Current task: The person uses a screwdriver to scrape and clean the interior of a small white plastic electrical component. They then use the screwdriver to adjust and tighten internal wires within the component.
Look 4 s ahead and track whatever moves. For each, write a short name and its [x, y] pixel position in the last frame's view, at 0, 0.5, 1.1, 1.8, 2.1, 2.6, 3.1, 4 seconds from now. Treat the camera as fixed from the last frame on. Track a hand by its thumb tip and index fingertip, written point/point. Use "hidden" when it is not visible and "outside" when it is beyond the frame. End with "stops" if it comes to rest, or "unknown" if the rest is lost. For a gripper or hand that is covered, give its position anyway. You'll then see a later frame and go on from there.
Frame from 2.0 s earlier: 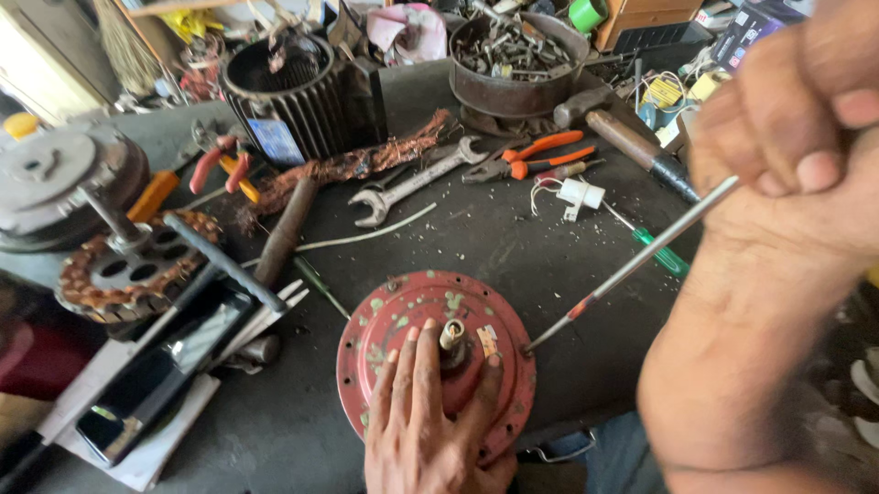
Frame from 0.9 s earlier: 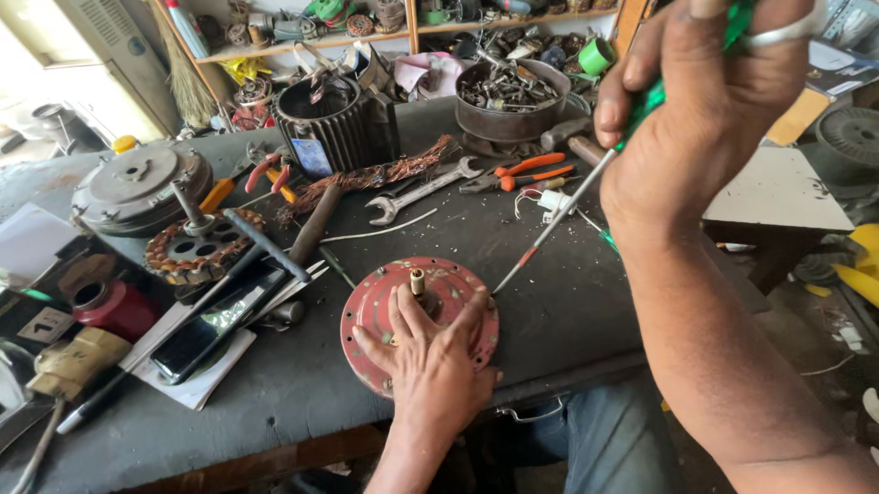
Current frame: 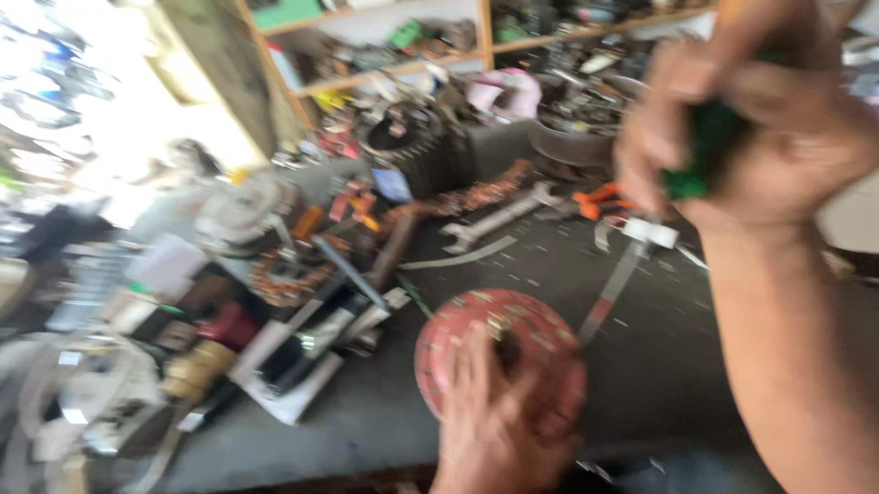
long green-handled screwdriver: [636, 247] [687, 280] [799, 248] [685, 248] [692, 241] [696, 289] [738, 285] [602, 274]
left hand: [560, 423]/[538, 336] [540, 391]/[532, 361] [550, 455]/[522, 336] [566, 432]/[569, 358] [570, 426]/[570, 359] [558, 430]/[543, 349] [525, 384]/[476, 323] [512, 333]/[477, 307]
right hand: [749, 62]/[686, 96] [729, 193]/[720, 211] outside outside/[779, 153] outside/[775, 143] outside/[820, 205] outside [668, 253]/[666, 242]

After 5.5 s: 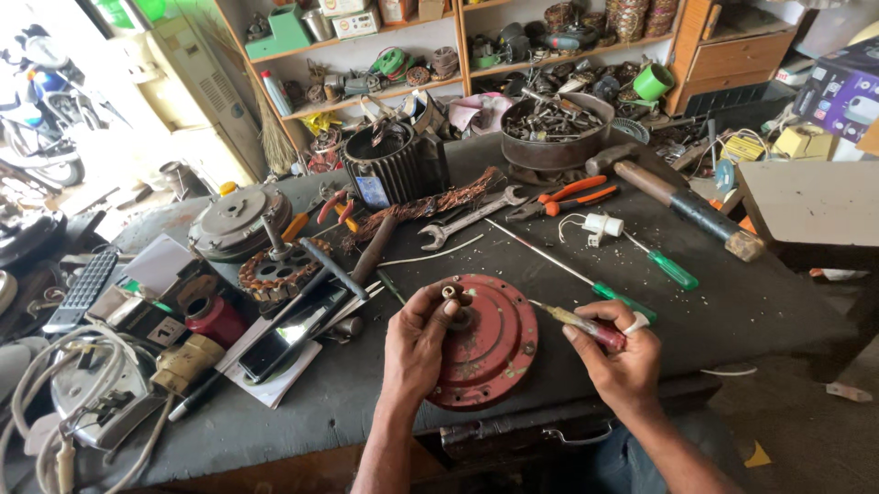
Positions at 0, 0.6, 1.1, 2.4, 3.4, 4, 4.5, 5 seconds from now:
small yellow and red tester screwdriver: [578, 322] [575, 324] [576, 317] [504, 329] [496, 292] [500, 301] [483, 313] [490, 298]
right hand: [568, 326]/[578, 313] [567, 326]/[580, 315] [559, 320]/[560, 304] [503, 331]/[507, 314] [508, 296]/[483, 283] [505, 305]/[484, 284] [494, 320]/[488, 290] [508, 298]/[477, 282]

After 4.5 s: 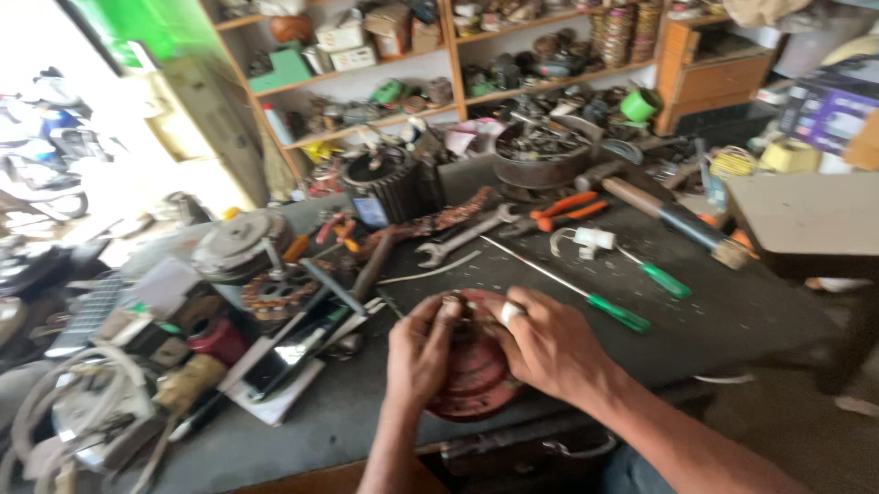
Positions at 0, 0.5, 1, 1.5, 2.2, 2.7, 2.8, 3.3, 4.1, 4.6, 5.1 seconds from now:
red round fan motor housing: [468, 354] [483, 352] stops
small yellow and red tester screwdriver: [488, 320] [499, 305] [506, 301] [516, 314] [501, 312] [512, 319] [513, 319] [503, 316] [499, 307] [494, 307] [499, 318]
left hand: [456, 303]/[462, 296] [466, 302]/[470, 293] [470, 301]/[475, 292] [468, 306]/[477, 297] [464, 302]/[481, 301] [468, 304]/[481, 304] [468, 303]/[482, 304] [467, 302]/[484, 301] [465, 302]/[480, 296] [466, 307]/[471, 298] [468, 308]/[469, 306]
right hand: [499, 328]/[492, 298] [513, 307]/[482, 292] [510, 302]/[491, 294] [526, 317]/[504, 295] [508, 314]/[491, 296] [520, 328]/[510, 301] [520, 327]/[509, 300] [513, 324]/[499, 301] [503, 311]/[493, 300] [504, 328]/[496, 320] [500, 353]/[517, 356]

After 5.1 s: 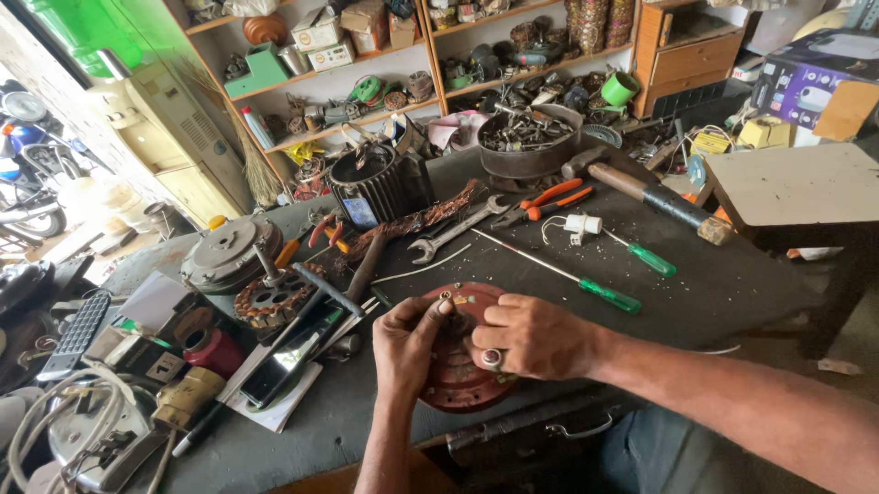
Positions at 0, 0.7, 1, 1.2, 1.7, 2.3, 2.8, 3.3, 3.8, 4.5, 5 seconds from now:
small yellow and red tester screwdriver: [477, 312] [486, 328] [485, 326] [485, 326] [487, 322] [486, 315] [508, 333] [506, 326] [504, 326] [505, 328] [484, 330]
left hand: [445, 304]/[447, 303] [446, 302]/[444, 294] [448, 302]/[444, 296] [448, 301]/[444, 296] [445, 300]/[444, 288] [439, 297]/[446, 286] [439, 299]/[436, 292] [439, 273]/[432, 276] [443, 293]/[433, 288] [439, 293]/[444, 290] [450, 298]/[441, 293]
right hand: [480, 347]/[497, 348] [479, 331]/[484, 315] [479, 330]/[484, 312] [477, 332]/[484, 312] [477, 328]/[476, 308] [482, 330]/[477, 309] [497, 343]/[498, 320] [495, 335]/[498, 316] [493, 334]/[496, 313] [492, 336]/[492, 311] [481, 333]/[478, 305]

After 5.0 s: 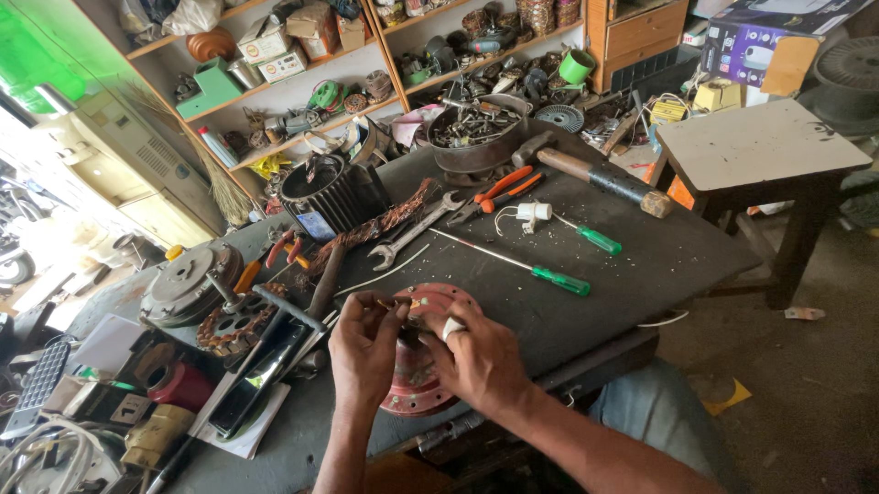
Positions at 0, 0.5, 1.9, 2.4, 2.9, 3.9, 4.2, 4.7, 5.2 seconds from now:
small yellow and red tester screwdriver: [431, 336] [421, 321] [420, 324] [439, 333] [433, 332] [420, 330] [423, 325] [426, 317] [428, 310]
right hand: [429, 339]/[423, 312] [439, 315]/[422, 313] [431, 339]/[417, 323] [432, 340]/[429, 319] [428, 346]/[423, 320] [425, 339]/[416, 313] [440, 320]/[422, 309] [435, 315]/[400, 305] [439, 309]/[402, 305]

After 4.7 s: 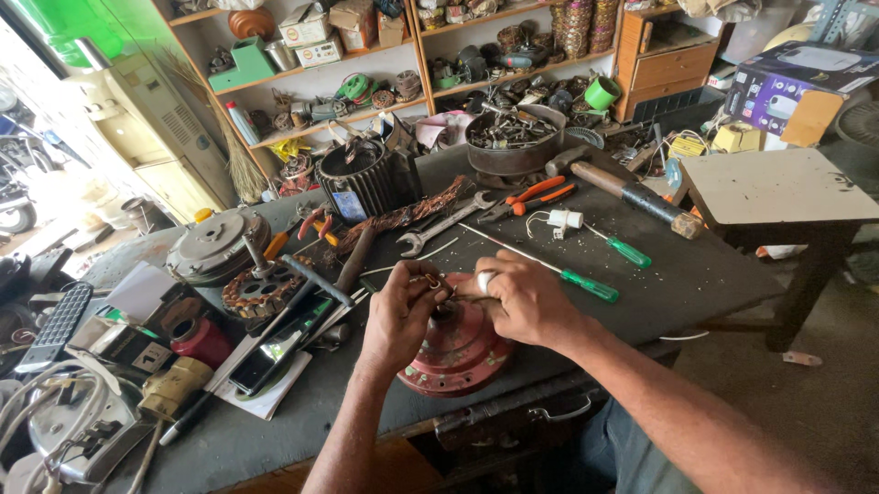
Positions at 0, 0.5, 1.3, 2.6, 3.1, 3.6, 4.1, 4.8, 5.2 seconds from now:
small yellow and red tester screwdriver: [471, 298] [473, 291] [478, 295] [471, 295] [463, 305] [455, 315] [467, 317] [452, 312] [464, 303]
right hand: [479, 298]/[448, 283] [484, 292]/[449, 283] [467, 307]/[459, 283] [468, 308]/[457, 287] [469, 304]/[459, 298] [468, 328]/[472, 316] [463, 325]/[453, 298] [452, 319]/[454, 299] [460, 314]/[443, 282]

